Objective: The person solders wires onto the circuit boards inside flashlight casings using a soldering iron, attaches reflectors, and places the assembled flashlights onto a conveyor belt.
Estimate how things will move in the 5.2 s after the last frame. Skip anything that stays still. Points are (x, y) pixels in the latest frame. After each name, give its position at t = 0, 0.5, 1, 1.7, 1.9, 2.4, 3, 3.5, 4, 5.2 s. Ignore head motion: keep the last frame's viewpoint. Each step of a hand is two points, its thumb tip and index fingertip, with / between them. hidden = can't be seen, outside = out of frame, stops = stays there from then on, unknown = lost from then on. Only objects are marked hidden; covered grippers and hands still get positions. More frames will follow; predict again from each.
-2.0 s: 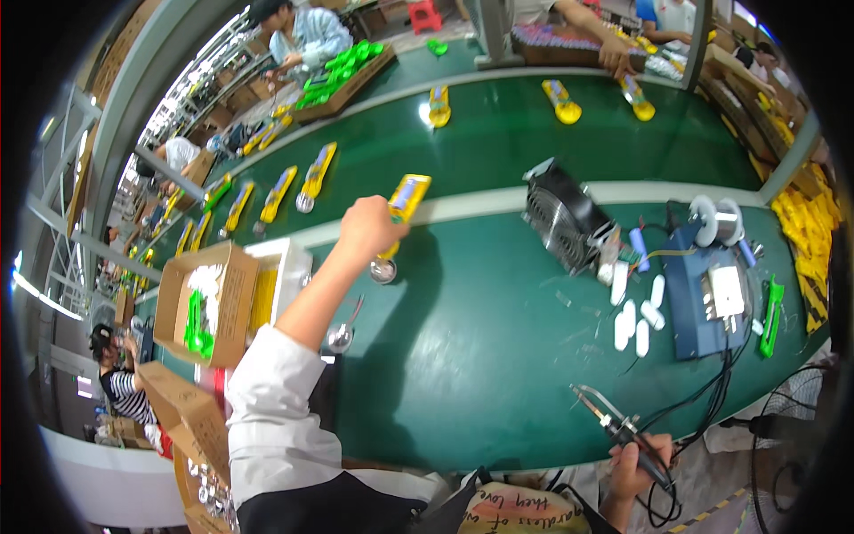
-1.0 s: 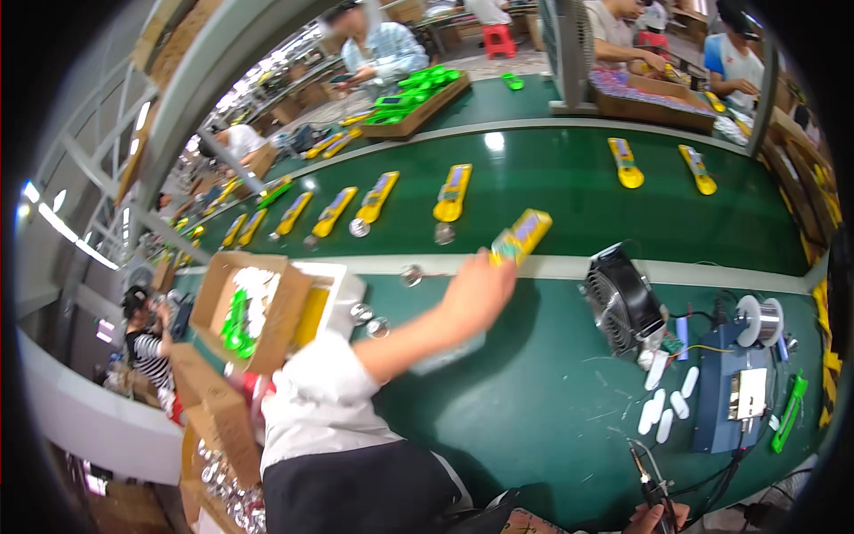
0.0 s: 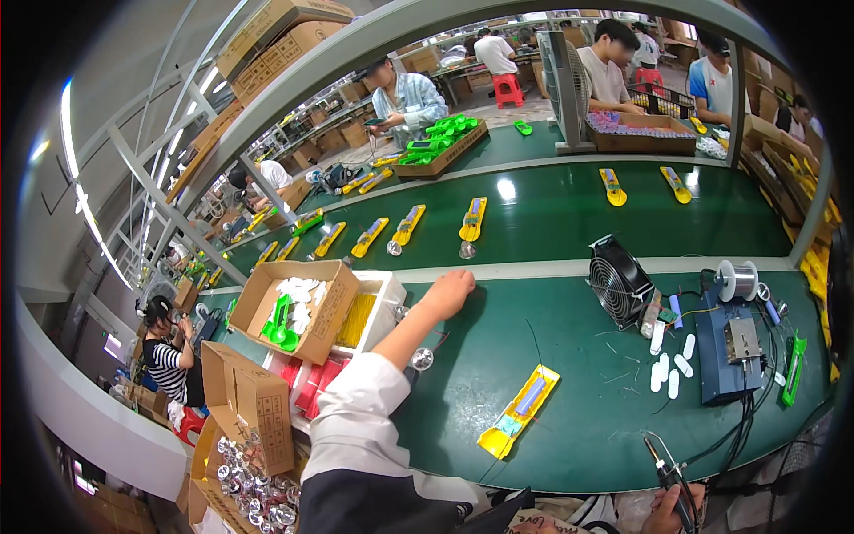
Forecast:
soldering iron: (671, 481) (644, 459) (634, 468) (572, 466) (571, 463) (568, 458) (569, 460) (595, 473) (610, 471) (623, 473)
left hand: (470, 288)/(467, 285) (475, 424)/(475, 422) (486, 436)/(484, 435) (501, 447)/(497, 445) (503, 449)/(497, 445) (503, 449)/(497, 446) (502, 448)/(496, 445) (499, 443)/(499, 440) (479, 457)/(475, 453) (474, 460)/(476, 452)
right hand: (676, 483)/(675, 489) (647, 465)/(658, 470) (638, 470)/(651, 475) (567, 475)/(594, 467) (566, 470)/(594, 464) (568, 461)/(590, 461) (568, 463)/(595, 463) (595, 478)/(618, 479) (614, 474)/(629, 479) (631, 477)/(638, 481)

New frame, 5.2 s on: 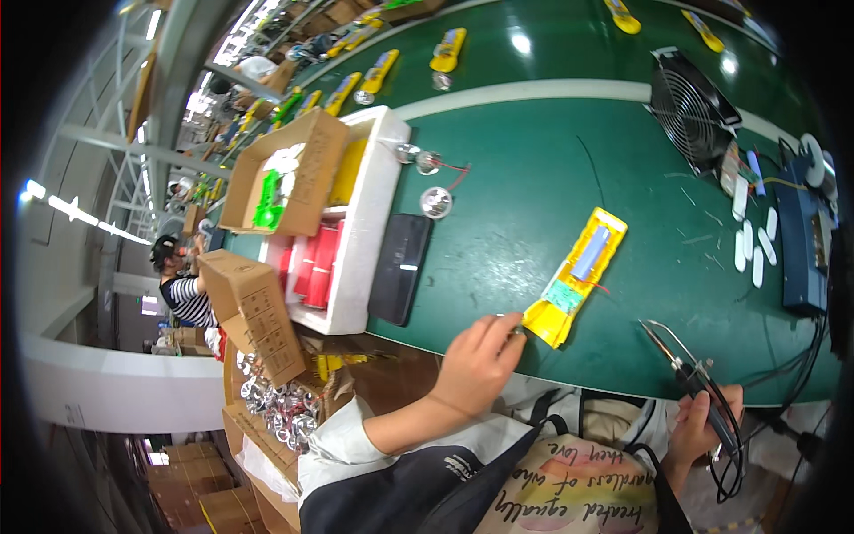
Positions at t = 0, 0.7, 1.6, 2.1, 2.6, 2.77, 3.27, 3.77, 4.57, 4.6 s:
soldering iron: (694, 380) (689, 379) (642, 361) (639, 361) (636, 359) (638, 361) (650, 380) (692, 390) (723, 371) (722, 371)
silver reflector with wires: (504, 324) (495, 337) (544, 357) (544, 358) (543, 358) (543, 358) (535, 357) (510, 218) (467, 82) (467, 82)
left hand: (511, 343)/(514, 333) (513, 326)/(516, 324) (554, 331)/(551, 329) (553, 329)/(550, 330) unknown
right hand: (703, 389)/(708, 394) (702, 388)/(708, 391) (651, 373)/(677, 369) (648, 373)/(675, 367) (650, 371)/(675, 367) (651, 373)/(677, 369) (659, 394)/(683, 387) (702, 400)/(711, 399) (728, 388)/(734, 390) (728, 388)/(733, 391)

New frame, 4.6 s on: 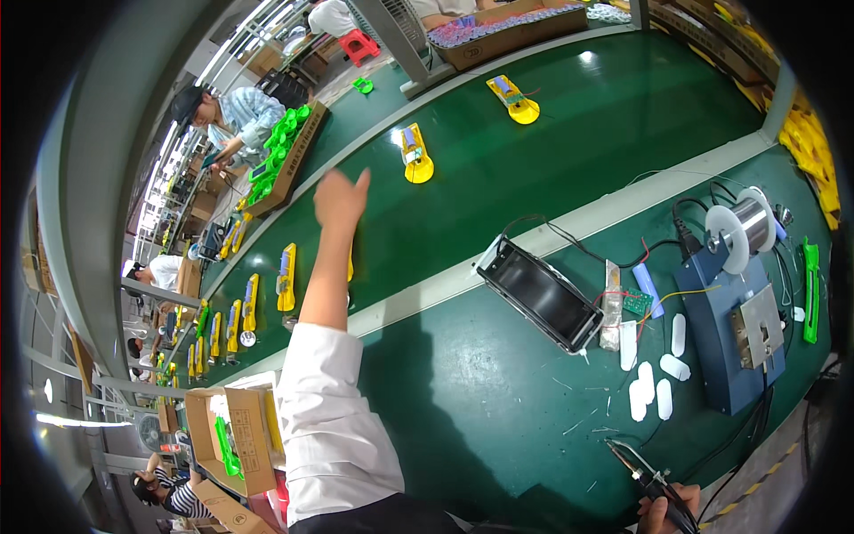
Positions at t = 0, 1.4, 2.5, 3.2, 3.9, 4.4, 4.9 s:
soldering iron: (651, 483) (666, 454) (668, 449) (619, 499) (565, 523) (526, 521) (525, 518)
silver reflector with wires: hidden (345, 456) hidden (406, 510) (416, 496) (424, 493) (425, 493)
left hand: (368, 175)/(342, 182) (347, 412)/(340, 408) (414, 475)/(409, 470) (440, 504)/(436, 504) (455, 503)/(449, 500) stops
right hand: (658, 500)/(670, 491) (681, 459)/(680, 461) (684, 452)/(678, 455) (619, 503)/(639, 495) outside/(601, 521) outside/(561, 517) outside/(557, 512)

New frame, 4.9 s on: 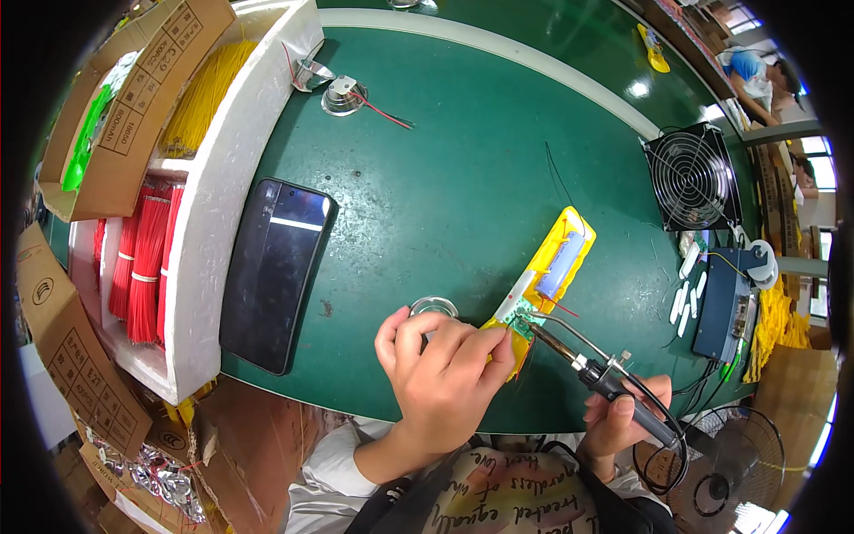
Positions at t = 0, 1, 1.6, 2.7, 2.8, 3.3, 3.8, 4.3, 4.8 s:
soldering iron: (604, 382) (627, 394) (638, 401) (633, 396) (632, 396) (632, 414) (602, 414) stops
silver reflector with wires: (432, 314) (431, 313) (405, 333) (409, 335) (406, 337) (412, 346) (418, 354) (423, 361) (424, 361)
left hand: (492, 336)/(494, 338) (493, 334)/(492, 332) (451, 366)/(456, 361) (413, 366)/(423, 364) (411, 368)/(418, 368) (458, 374)/(456, 373) (477, 380)/(481, 380) stops
right hand: (624, 401)/(632, 381) (649, 410)/(649, 396) (650, 403)/(652, 409) (646, 397)/(644, 405) (645, 398)/(644, 405) (655, 423)/(649, 420) (621, 433)/(629, 410) (619, 421)/(628, 407) unknown

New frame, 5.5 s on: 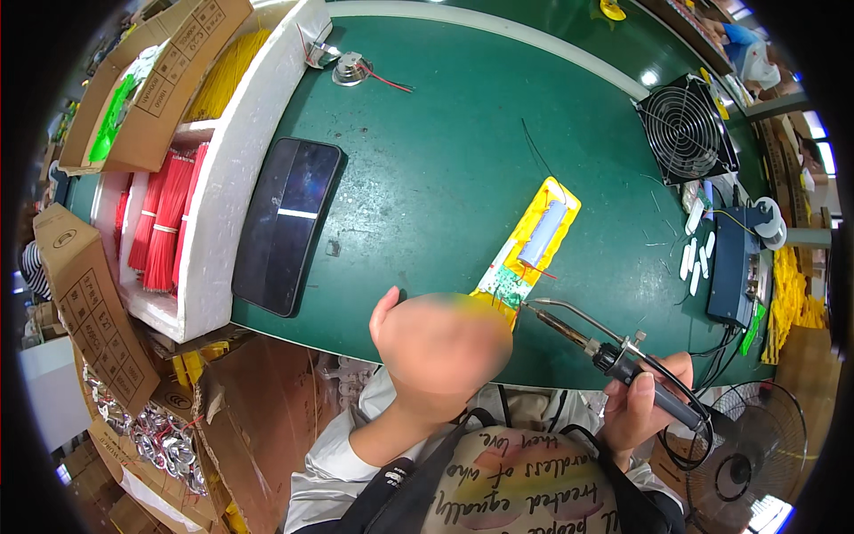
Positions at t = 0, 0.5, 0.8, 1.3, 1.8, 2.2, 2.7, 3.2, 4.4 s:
soldering iron: (621, 364) (639, 379) (639, 381) (650, 366) (656, 347) (650, 331) (655, 332) (660, 334) (662, 339)
yellow flashlight casing: (526, 256) (526, 256) (526, 256) (515, 239) outside outside stops
yellow flashlight casing: (611, 8) (611, 8) (611, 8) (611, 8) (611, 8) (611, 8) outside (588, 107) (562, 256)
silver reflector with wires: hidden hidden hidden hidden (432, 20) outside stops
left hand: (486, 326)/(487, 319) (483, 311)/(482, 307) (477, 307)/(474, 303) (514, 273)/(481, 214) outside outside (577, 11)/(567, 5) (535, 152)/(511, 147) (329, 44)/(326, 41)
right hand: (648, 373)/(652, 366) (662, 385)/(660, 384) (661, 384)/(658, 389) (666, 372)/(663, 376) (662, 362)/(660, 364) (663, 364)/(657, 365) (656, 358)/(655, 360) (667, 340)/(659, 345) (669, 345)/(665, 350)

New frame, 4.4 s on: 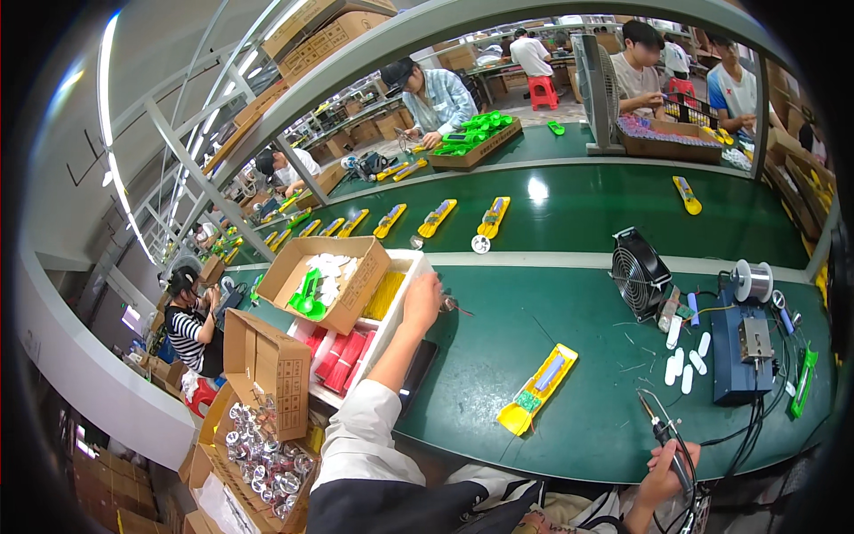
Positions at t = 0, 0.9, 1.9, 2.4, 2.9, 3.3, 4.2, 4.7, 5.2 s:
soldering iron: (666, 437) (668, 441) (597, 439) (593, 438) (594, 438) (602, 444) (642, 452) (600, 452) (593, 443)
left hand: (437, 282)/(435, 280) (502, 416)/(501, 411) (526, 418)/(522, 412) (528, 417)/(523, 413) (529, 417)/(524, 413) (526, 417)/(523, 412) (502, 420)/(501, 408) (525, 424)/(522, 419) (528, 426)/(526, 420)
right hand: (673, 439)/(674, 445) (675, 441)/(678, 448) (602, 438)/(622, 442) (595, 438)/(618, 442) (597, 440)/(618, 443) (605, 448)/(626, 449) (652, 451)/(659, 458) (606, 454)/(626, 457) (598, 442)/(618, 446)

